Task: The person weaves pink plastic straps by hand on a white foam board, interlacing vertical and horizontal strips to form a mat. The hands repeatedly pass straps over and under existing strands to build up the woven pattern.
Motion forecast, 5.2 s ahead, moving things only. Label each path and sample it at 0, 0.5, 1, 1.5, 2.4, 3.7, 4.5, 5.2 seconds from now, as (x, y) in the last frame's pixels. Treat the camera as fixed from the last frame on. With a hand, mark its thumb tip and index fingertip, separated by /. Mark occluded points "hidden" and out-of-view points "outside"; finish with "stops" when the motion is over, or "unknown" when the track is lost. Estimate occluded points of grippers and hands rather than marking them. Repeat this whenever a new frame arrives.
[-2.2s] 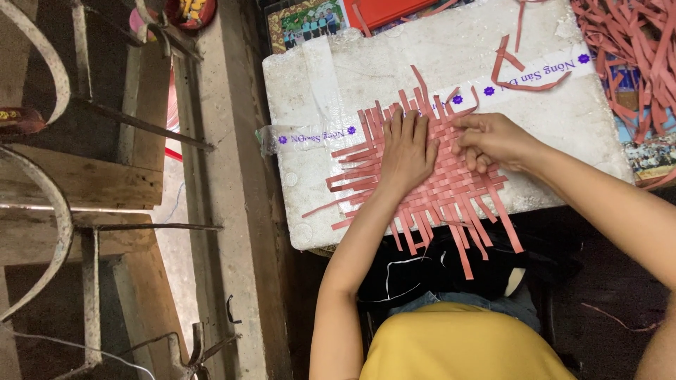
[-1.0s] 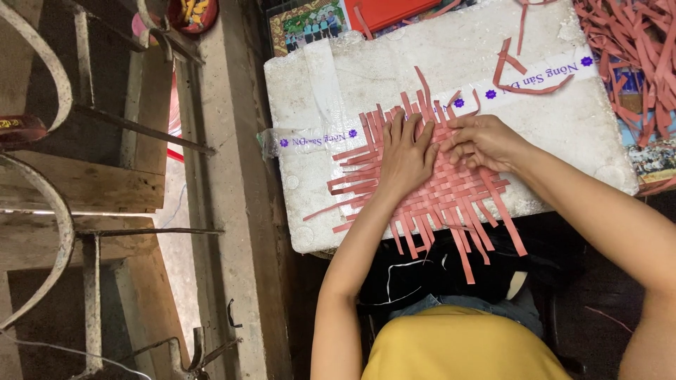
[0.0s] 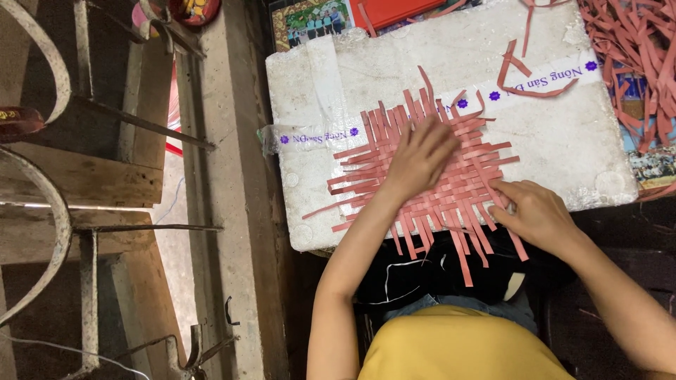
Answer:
long pink plastic strap: (485, 178) (497, 185) (500, 181) (500, 182) (501, 159) (508, 164) (501, 151) (500, 147)
left hand: (453, 156)/(461, 139) (461, 175)/(478, 159) (464, 174)/(476, 159) (463, 174)/(477, 160) (462, 172)/(482, 151) (462, 172)/(487, 152) (464, 173)/(484, 154) (469, 180)/(485, 167)
right hand: (493, 209)/(490, 182) (504, 199)/(493, 178) (514, 187)/(509, 182) (500, 185)/(487, 182) (522, 154)/(503, 153) (523, 172)/(514, 167) (532, 159)/(520, 157) (521, 143)/(519, 145)

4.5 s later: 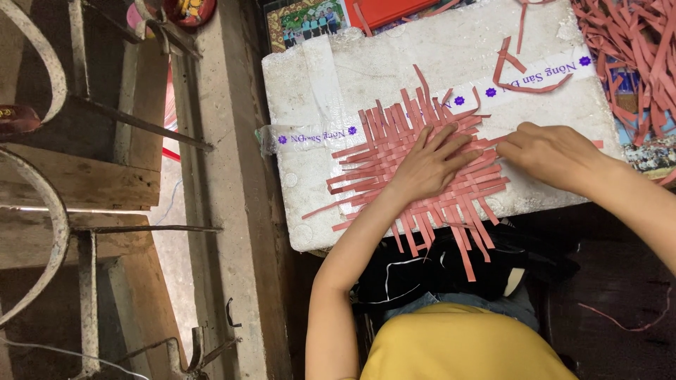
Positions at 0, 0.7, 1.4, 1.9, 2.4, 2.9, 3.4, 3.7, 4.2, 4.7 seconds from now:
woven pink strap mat: (424, 170) (424, 170) (424, 171) (425, 171) (425, 171) (426, 172) (436, 176) stops
long pink plastic strap: (496, 149) (496, 144) (488, 161) (481, 184) (482, 177) (482, 177) (490, 182) (490, 185) stops
left hand: (461, 171)/(480, 152) (465, 177)/(481, 164) (467, 168)/(475, 135) (465, 168)/(477, 139) (464, 170)/(475, 144) (461, 156)/(461, 133) (472, 101)/(451, 100) (479, 103)/(460, 98) (477, 103)/(471, 101) (473, 103)/(466, 104)
right hand: (527, 156)/(515, 154) (515, 140)/(514, 142) (503, 167)/(497, 170) (475, 195)/(493, 204) (480, 152)/(463, 109) (474, 146)/(476, 120) (482, 189)/(491, 177) (483, 192)/(486, 180) (487, 191)/(491, 180) (490, 194)/(490, 186)

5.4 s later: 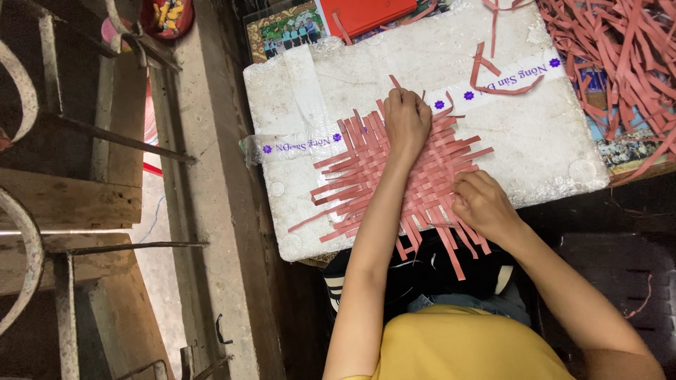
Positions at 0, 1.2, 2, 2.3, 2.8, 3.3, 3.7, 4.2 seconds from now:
woven pink strap mat: (414, 176) (401, 172) stops
long pink plastic strap: (457, 187) (467, 178) (468, 174) (467, 164) (472, 157) (476, 164) (474, 175) (476, 185)
left hand: (420, 106)/(417, 104) (444, 183)/(456, 165) (447, 180)/(453, 167) stops
right hand: (456, 194)/(452, 192) (484, 185)/(471, 177) (476, 181)/(462, 173) (479, 158)/(470, 158) (479, 156)/(493, 166) (488, 167)/(495, 178) (484, 183)/(472, 173) (482, 188)/(468, 181)

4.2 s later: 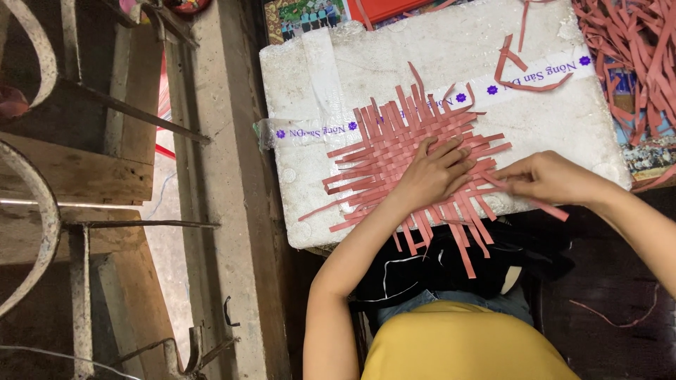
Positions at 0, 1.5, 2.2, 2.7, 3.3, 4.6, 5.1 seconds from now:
long pink plastic strap: (497, 184) (495, 181) (489, 184) (483, 186) (478, 184) (474, 190) (471, 193)
left hand: (471, 180)/(474, 161) (473, 185)/(474, 159) (476, 196)/(475, 159) (475, 195)/(472, 162) (475, 189)/(477, 161) (457, 169)/(471, 164) (459, 168)/(471, 165)
right hand: (504, 187)/(488, 179) (505, 186)/(489, 178) (496, 190)/(488, 181) (489, 194)/(482, 180) (482, 195)/(481, 179) (481, 208)/(488, 216) (474, 203)/(475, 198)

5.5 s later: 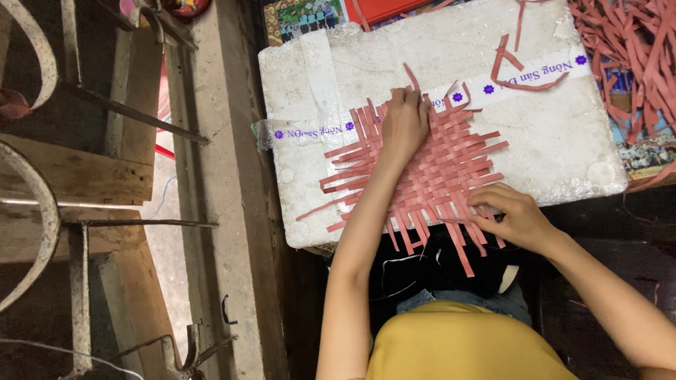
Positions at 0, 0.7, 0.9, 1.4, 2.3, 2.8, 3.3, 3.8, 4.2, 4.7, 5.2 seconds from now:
long pink plastic strap: (467, 191) (466, 186) (464, 185) (472, 174) (475, 170) (476, 170) (486, 182) (490, 185) (487, 185) (480, 185) (481, 187)
left hand: (424, 105)/(419, 96) (424, 100)/(419, 105) (423, 99)/(419, 104) (429, 100)/(421, 106) (444, 99)/(425, 107) (435, 103)/(425, 102) (433, 99)/(435, 92) (450, 90)/(443, 90) (439, 91)/(435, 90) (437, 87)/(433, 86) (448, 92)/(438, 91)
right hand: (470, 218)/(469, 207) (476, 201)/(467, 206) (473, 201)/(465, 205) (469, 184)/(461, 163) (467, 183)/(459, 157) (463, 186)/(457, 154) (493, 198)/(494, 186) (491, 202)/(496, 185) (491, 204)/(490, 186) (489, 203)/(483, 188) (493, 209)/(487, 191)

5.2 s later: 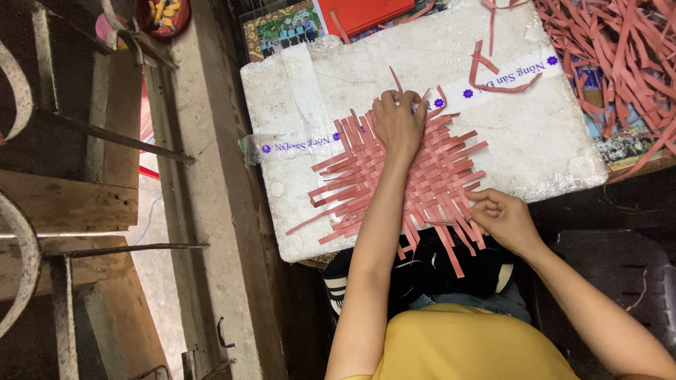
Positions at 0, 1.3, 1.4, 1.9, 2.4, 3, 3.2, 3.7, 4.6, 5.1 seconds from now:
woven pink strap mat: (409, 172) (402, 173) (401, 174) (396, 177) stops
left hand: (424, 104)/(415, 104) (407, 180)/(430, 150) (435, 194)/(446, 167) (445, 195)/(444, 170) (444, 191)/(445, 164) (444, 190)/(441, 160) (444, 191)/(442, 159) (447, 190)/(442, 157) (443, 189)/(439, 154) (440, 190)/(439, 157)
right hand: (475, 213)/(469, 196) (477, 200)/(472, 192) (479, 183)/(476, 176) (437, 143)/(446, 138) (440, 140)/(445, 140) (436, 143)/(441, 141) (438, 140)/(445, 138) (446, 135)/(455, 134) (453, 130)/(462, 129) (460, 135)/(459, 128)

